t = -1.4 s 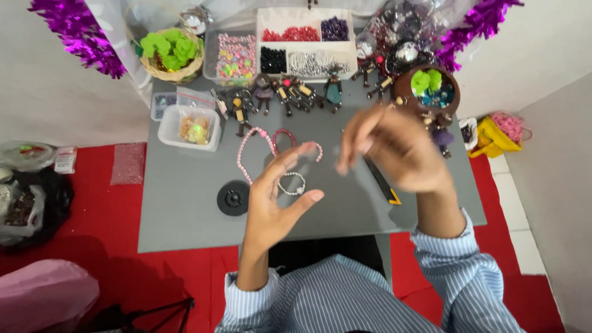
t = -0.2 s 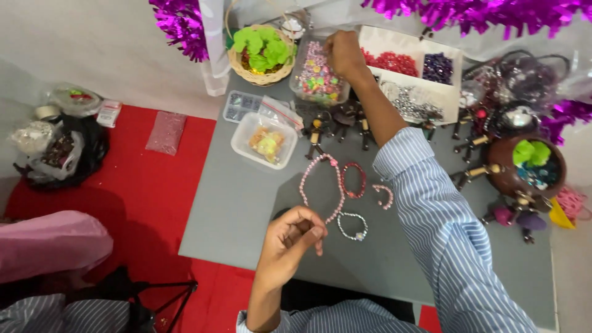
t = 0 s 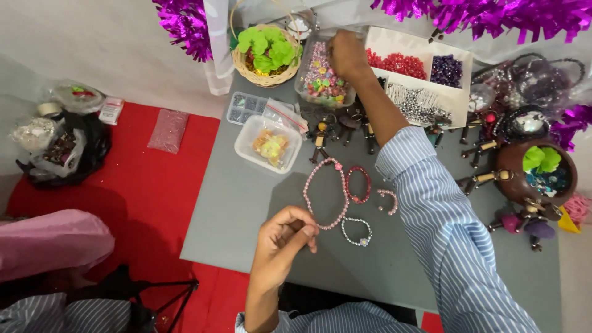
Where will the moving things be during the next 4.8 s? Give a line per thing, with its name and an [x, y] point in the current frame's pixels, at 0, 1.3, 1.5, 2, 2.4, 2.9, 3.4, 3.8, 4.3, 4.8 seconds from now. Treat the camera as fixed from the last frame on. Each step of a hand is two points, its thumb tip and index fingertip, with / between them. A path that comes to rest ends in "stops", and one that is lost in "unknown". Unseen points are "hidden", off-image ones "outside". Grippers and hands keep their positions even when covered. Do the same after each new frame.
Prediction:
clear thread strung with pink beads: [394, 197] [433, 232] [445, 242] [443, 236] [444, 237] [443, 236] [443, 236] [438, 242] [441, 260] [457, 278]
small pink bead: hidden hidden hidden [481, 300] [481, 302] [475, 303] [466, 313] [460, 320] hidden hidden
left hand: [313, 227]/[315, 230] [426, 277]/[424, 274] [451, 303]/[448, 301] [463, 319]/[458, 322] [473, 332]/outside outside [459, 318]/[451, 319] [447, 314]/[439, 304] [424, 280]/[424, 281] [374, 225]/[396, 218]
right hand: [335, 55]/[326, 61] [459, 249]/[456, 236] [471, 284]/[465, 270] [476, 304]/[480, 294] [480, 307]/[482, 299] [473, 309]/[477, 299] [459, 316]/[469, 309] [466, 318]/[466, 325] [505, 291]/[550, 286] outside

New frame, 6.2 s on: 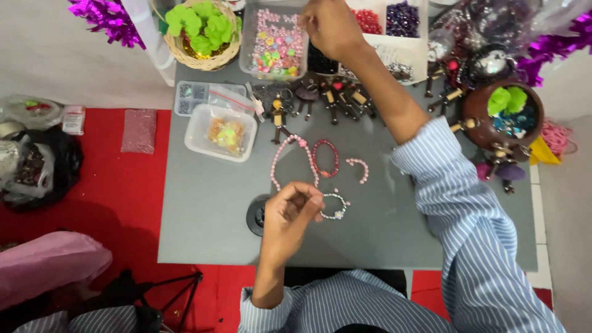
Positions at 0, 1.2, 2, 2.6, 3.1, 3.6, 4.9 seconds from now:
clear thread strung with pink beads: [363, 165] [373, 182] [412, 223] [411, 220] [408, 219] [406, 218] [400, 212]
small pink bead: hidden hidden [449, 281] [449, 294] [439, 288] [438, 290] [421, 282]
left hand: [318, 195]/[318, 198] [340, 208]/[341, 209] [426, 301]/[424, 307] [424, 303]/[426, 311] [421, 306]/[422, 316] [416, 304]/[420, 315] [410, 288]/[408, 294]
right hand: [306, 22]/[300, 28] [346, 134]/[339, 135] [433, 289]/[439, 277] [432, 288]/[445, 291] [422, 291]/[437, 284] [423, 287]/[438, 286] [421, 287]/[431, 281]

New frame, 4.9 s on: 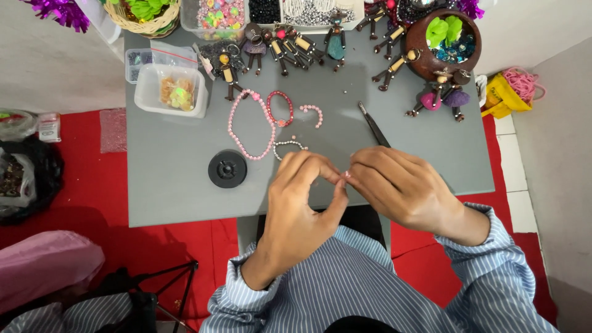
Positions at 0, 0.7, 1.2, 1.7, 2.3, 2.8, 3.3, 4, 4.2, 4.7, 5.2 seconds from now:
clear thread strung with pink beads: [318, 110] [318, 111] [318, 111] [315, 111] [305, 113] [307, 112] [304, 108] [286, 93] [284, 93] [296, 98] [326, 106]
left hand: [339, 183]/[335, 186] [350, 176]/[349, 173] [347, 170]/[348, 163] [339, 148]/[339, 138] [317, 144]/[316, 124] [314, 161]/[314, 142] [278, 142]/[279, 138] [234, 133]/[237, 134] [236, 133]/[240, 134] [264, 126]/[266, 127] [349, 145]/[348, 145]
right hand: [347, 178]/[356, 172] [359, 160]/[360, 162] [352, 161]/[360, 160] [349, 133]/[352, 132] [423, 54]/[411, 70] [324, 143]/[326, 146] [282, 88]/[275, 84] outside/[225, 5] outside/[229, 2] [263, 38]/[265, 35] [366, 133]/[362, 122]

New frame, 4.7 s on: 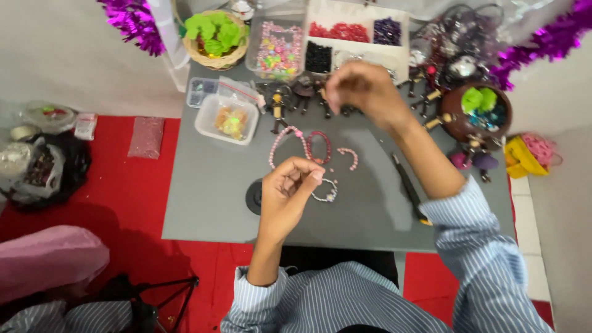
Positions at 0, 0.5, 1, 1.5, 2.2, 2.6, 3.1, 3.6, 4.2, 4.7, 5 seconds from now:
clear thread strung with pink beads: [353, 154] [389, 170] [404, 179] [398, 181] [390, 179] [383, 178] [391, 189] [402, 200] [371, 165] [358, 144] [349, 136]
small pink bead: hidden [416, 195] [422, 216] [419, 221] [412, 230] [413, 236] hidden hidden hidden hidden hidden
left hand: [320, 173]/[321, 174] [406, 207]/[405, 207] [422, 239]/[422, 242] [415, 242]/[417, 248] [406, 238]/[406, 244] [405, 234]/[403, 231] [391, 210]/[398, 208] [341, 176]/[355, 160] [344, 177]/[343, 170] [312, 156]/[315, 162] [303, 156]/[305, 160]
right hand: [327, 95]/[331, 94] [413, 194]/[410, 182] [423, 215]/[419, 211] [422, 221]/[416, 215] [408, 233]/[412, 224] [414, 229]/[415, 231] [538, 186]/[510, 179] outside [350, 168]/[349, 168] [299, 38]/[287, 42] [292, 38]/[288, 41]

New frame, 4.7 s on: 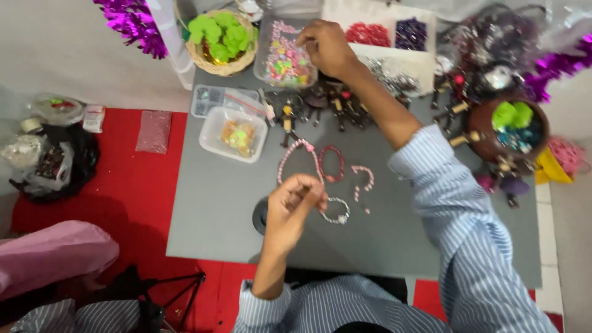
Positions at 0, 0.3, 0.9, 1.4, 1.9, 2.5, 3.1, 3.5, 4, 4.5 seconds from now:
clear thread strung with pink beads: [371, 176] [361, 163] [365, 170] [387, 195] [409, 219] [408, 224] [403, 221] [401, 222] [399, 217] [392, 215]
small pink bead: hidden hidden hidden hidden [419, 240] [420, 265] [418, 267] [414, 271] [408, 276] [404, 266]
left hand: [319, 186]/[322, 192] [310, 182]/[312, 186] [323, 188]/[325, 192] [375, 213]/[376, 213] [426, 275]/[423, 284] [419, 288]/[418, 296] [408, 282]/[406, 292] [403, 285]/[401, 294] [397, 277]/[395, 287] [393, 260]/[394, 264]
right hand: [310, 42]/[297, 47] [302, 39]/[299, 43] [323, 78]/[316, 80] [405, 197]/[402, 188] [422, 240]/[420, 231] [417, 268]/[429, 254] [413, 267]/[439, 253] [410, 271]/[438, 256] [401, 277]/[423, 260] [412, 263]/[427, 252]

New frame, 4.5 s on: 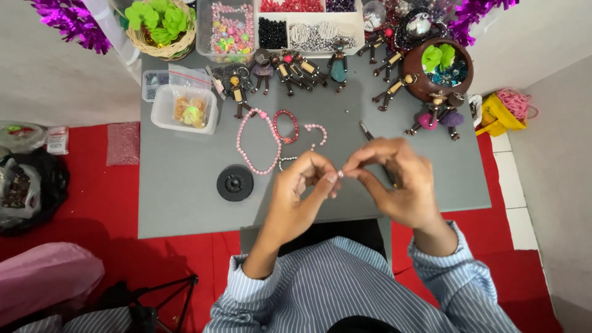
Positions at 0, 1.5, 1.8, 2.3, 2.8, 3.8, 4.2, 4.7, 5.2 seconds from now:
clear thread strung with pink beads: [324, 131] [296, 120] [290, 113] [286, 116] [304, 123] [340, 126] [339, 124] [335, 127] [330, 130]
left hand: [334, 175]/[335, 178] [254, 140]/[258, 144] [236, 142]/[240, 144] [235, 146]/[239, 147] [273, 142]/[274, 141] [362, 184]/[364, 191] [363, 190]/[362, 197] [367, 198]/[366, 201] [363, 199]/[360, 201]
right hand: [349, 171]/[354, 152] [258, 18]/[248, 24] [234, 14]/[230, 24] [245, 14]/[236, 21] [276, 58]/[275, 57] [376, 183]/[387, 170] [389, 193]/[387, 178] [391, 190]/[384, 180] [386, 190]/[379, 181]

